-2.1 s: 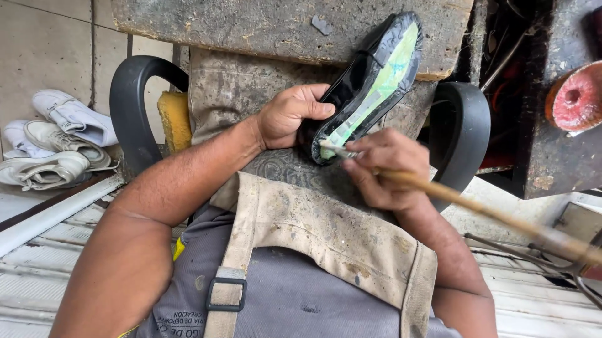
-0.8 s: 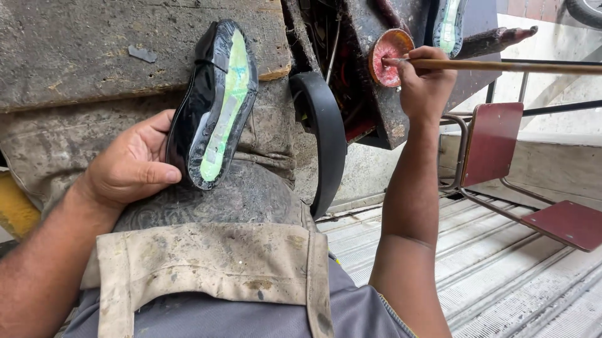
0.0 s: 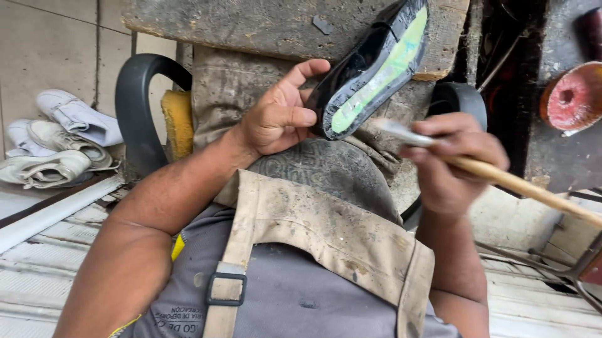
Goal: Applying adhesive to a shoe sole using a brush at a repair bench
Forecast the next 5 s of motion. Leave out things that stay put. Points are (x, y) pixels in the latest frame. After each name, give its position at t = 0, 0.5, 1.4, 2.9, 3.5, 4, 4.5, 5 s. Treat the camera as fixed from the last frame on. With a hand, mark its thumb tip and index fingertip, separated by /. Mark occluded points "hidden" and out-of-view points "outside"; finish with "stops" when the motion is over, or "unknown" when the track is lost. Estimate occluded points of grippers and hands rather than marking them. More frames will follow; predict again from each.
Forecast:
black shoe with green insole: (371, 71) (367, 70) (368, 70) (368, 66) (377, 61) (355, 36) (296, 17) (345, 24)
long wooden-handled brush: (494, 175) (463, 178) (473, 150) (485, 92) (483, 125) outside outside outside
left hand: (314, 119)/(327, 69) (312, 119)/(325, 71) (316, 122)/(329, 73) (312, 121)/(326, 73) (320, 113)/(333, 65) (320, 79)/(313, 8) (238, 5)/outside outside
right hand: (417, 150)/(442, 149) (361, 131)/(378, 134) (373, 117)/(390, 120) (388, 86)/(408, 88) (375, 122)/(396, 122) outside outside (513, 41)/(561, 30)

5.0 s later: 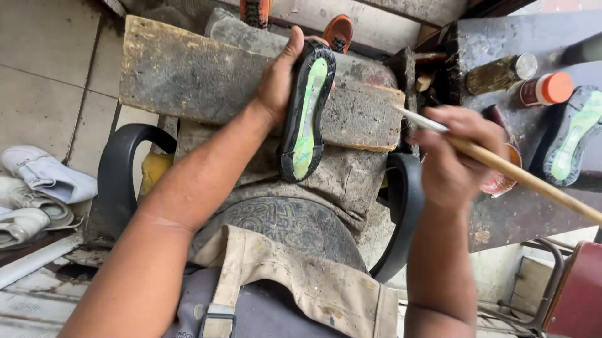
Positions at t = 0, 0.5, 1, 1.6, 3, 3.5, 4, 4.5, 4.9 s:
long wooden-handled brush: (500, 164) (449, 124) (442, 123) (453, 98) (446, 102) (431, 113) (421, 94) (422, 59) (443, 72)
left hand: (293, 29)/(324, 52) (300, 34)/(315, 63) (304, 37)/(322, 45) (303, 35)/(313, 55) (304, 36)/(318, 55) (306, 35)/(312, 59) (308, 34)/(309, 58) (307, 34)/(308, 58) (305, 35)/(313, 56)
right hand: (426, 134)/(454, 130) (335, 73)/(341, 76) (328, 74)/(329, 87) (343, 67)/(350, 70) (335, 56)/(340, 63) (318, 65)/(323, 75) (316, 77)/(321, 84) (330, 64)/(343, 64) (354, 49)/(366, 50)

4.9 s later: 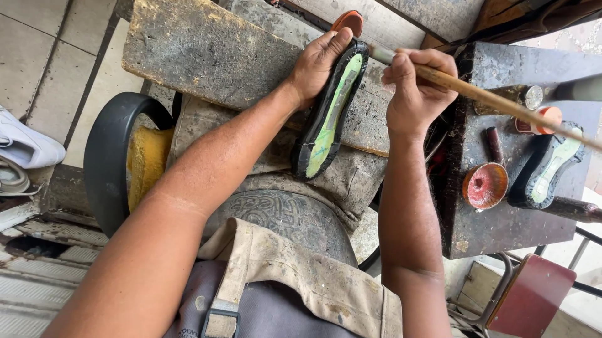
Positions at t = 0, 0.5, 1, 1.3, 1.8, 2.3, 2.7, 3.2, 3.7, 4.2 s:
black shoe with green insole: (330, 111) (330, 112) (329, 110) (330, 110) (333, 105) (326, 150) (335, 156) stops
long wooden-handled brush: (485, 98) (487, 103) (488, 117) (477, 93) (451, 123) (598, 247) (588, 237) (488, 224) (461, 196) (462, 156)
left hand: (347, 35)/(346, 57) (343, 35)/(354, 48) (340, 31)/(348, 53) (343, 34)/(349, 56) (343, 32)/(354, 44) (353, 83)/(368, 121) (343, 117)/(364, 142) (343, 126)/(355, 152) (347, 126)/(348, 147) (346, 127)/(351, 146)
right hand: (400, 59)/(411, 62) (391, 73)/(400, 79) (389, 81)/(398, 83) (383, 64)/(391, 67) (336, 142)/(341, 144) (507, 195)/(518, 197) (513, 190)/(519, 197) (439, 200)/(454, 202) (377, 147)/(392, 152) (390, 129)/(403, 135)

